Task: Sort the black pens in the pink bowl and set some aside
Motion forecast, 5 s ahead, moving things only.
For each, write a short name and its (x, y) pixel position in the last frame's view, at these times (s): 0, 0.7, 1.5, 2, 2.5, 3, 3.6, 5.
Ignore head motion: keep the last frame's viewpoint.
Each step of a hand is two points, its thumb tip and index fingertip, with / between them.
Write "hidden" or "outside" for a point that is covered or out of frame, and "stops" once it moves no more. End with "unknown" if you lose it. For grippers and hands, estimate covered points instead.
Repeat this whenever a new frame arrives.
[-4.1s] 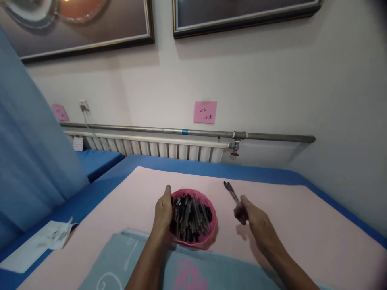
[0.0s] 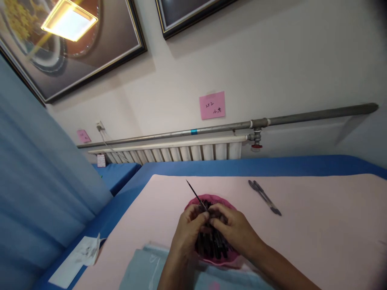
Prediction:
black pen with clear barrel: (200, 201) (192, 207) (202, 208) (223, 212) (222, 213) (218, 216) (210, 211) (194, 203)
left hand: (208, 212)/(208, 210) (192, 200)/(192, 197) (209, 213)/(211, 209) (226, 225)/(230, 223) (228, 224)/(231, 228) (225, 221)/(227, 228) (216, 215)/(218, 217) (200, 204)/(199, 202)
right hand: (213, 217)/(206, 214) (232, 198)/(228, 200) (222, 211)/(215, 207) (228, 192)/(227, 187) (225, 194)/(224, 189) (220, 204)/(219, 196) (233, 196)/(228, 195) (219, 222)/(211, 214)

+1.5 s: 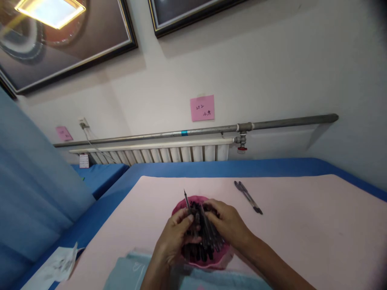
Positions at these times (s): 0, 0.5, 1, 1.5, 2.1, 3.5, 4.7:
black pen with clear barrel: (190, 209) (210, 213) (209, 214) (205, 217) (197, 212) (182, 205) (182, 206)
left hand: (196, 214)/(198, 210) (212, 225)/(216, 223) (214, 225)/(217, 228) (211, 221)/(213, 228) (203, 216)/(204, 218) (187, 205)/(187, 203) (190, 206)/(192, 208)
right hand: (209, 212)/(202, 208) (215, 193)/(214, 188) (212, 195)/(211, 190) (207, 205)/(206, 197) (219, 196)/(215, 196) (206, 223)/(198, 215) (203, 217)/(199, 219)

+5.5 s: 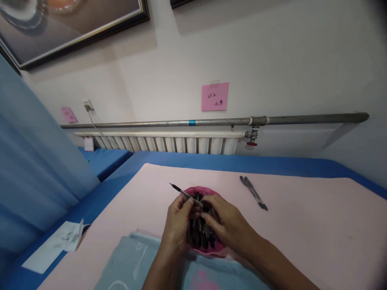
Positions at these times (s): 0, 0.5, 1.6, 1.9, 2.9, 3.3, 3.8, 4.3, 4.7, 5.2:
black pen with clear barrel: (187, 196) (185, 196) (191, 198) (194, 197) (176, 193) (179, 194) (179, 194) (179, 195) (192, 199) (207, 208)
left hand: (197, 196)/(197, 199) (192, 194)/(192, 199) (197, 203)/(198, 198) (196, 203)/(198, 204) (178, 190)/(182, 192) (181, 191)/(184, 194) (180, 192)/(185, 196) (182, 191)/(186, 195) (195, 197)/(194, 208) (209, 209)/(203, 221)
right hand: (207, 210)/(201, 204) (219, 194)/(215, 189) (225, 192)/(222, 197) (226, 195)/(223, 200) (218, 212)/(209, 214) (211, 226)/(205, 230) (212, 222)/(207, 227) (208, 232)/(202, 235) (211, 202)/(208, 202) (220, 193)/(217, 189)

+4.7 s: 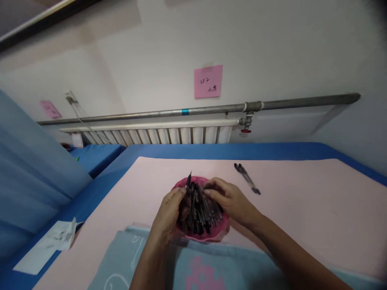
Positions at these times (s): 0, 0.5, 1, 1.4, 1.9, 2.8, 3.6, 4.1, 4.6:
black pen with clear barrel: (186, 189) (202, 197) (203, 199) (203, 202) (203, 200) (201, 200) (203, 195) (200, 189) (183, 189)
left hand: (189, 187)/(189, 198) (203, 198)/(198, 210) (204, 198)/(198, 208) (205, 200)/(199, 208) (205, 196)/(203, 205) (203, 194)/(197, 204) (205, 193)/(200, 206) (200, 193)/(204, 198) (187, 186)/(186, 192)
right hand: (206, 191)/(202, 191) (214, 181)/(212, 177) (215, 189)/(211, 178) (216, 188)/(213, 177) (212, 183)/(210, 177) (209, 182)/(209, 183) (210, 182)/(209, 182) (213, 176)/(209, 176) (223, 175)/(220, 176)

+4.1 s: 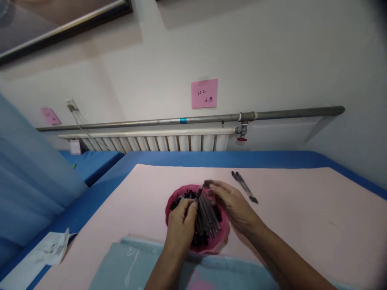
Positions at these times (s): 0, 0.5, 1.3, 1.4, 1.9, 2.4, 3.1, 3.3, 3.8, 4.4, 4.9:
black pen with clear barrel: (197, 198) (180, 198) (171, 195) (168, 193) (170, 194) (165, 198) (175, 206) (187, 205) (192, 205) (196, 204) (189, 197)
left hand: (197, 202)/(200, 207) (184, 195)/(183, 201) (174, 191)/(172, 196) (172, 191)/(171, 195) (174, 191)/(172, 196) (171, 197)/(169, 203) (181, 207)/(178, 215) (192, 205)/(190, 213) (196, 203)/(193, 216) (198, 204)/(198, 209) (191, 197)/(189, 194)
right hand: (209, 185)/(206, 185) (220, 184)/(216, 185) (216, 187)/(213, 190) (216, 188)/(212, 191) (211, 193)/(207, 197) (211, 193)/(208, 197) (209, 194)/(205, 197) (199, 202)/(194, 200) (211, 189)/(212, 187) (203, 196)/(202, 196) (191, 219)/(187, 217)

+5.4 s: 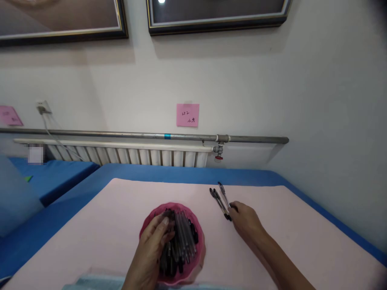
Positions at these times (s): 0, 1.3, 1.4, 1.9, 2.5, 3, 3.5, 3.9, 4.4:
black pen with clear barrel: hidden hidden hidden hidden (150, 210) (140, 213) (150, 218) (150, 219) (166, 215)
left hand: (166, 217)/(168, 215) (146, 222)/(150, 221) (148, 224)/(150, 223) (153, 228)/(152, 228) (150, 216)/(151, 221) (145, 211)/(139, 213) (142, 207)/(137, 209) (145, 209)/(140, 210) (169, 221)/(171, 219)
right hand: (231, 206)/(226, 209) (190, 225)/(183, 226) (190, 224)/(183, 226) (190, 225)/(183, 227) (189, 230)/(186, 224) (180, 234)/(178, 240) unknown

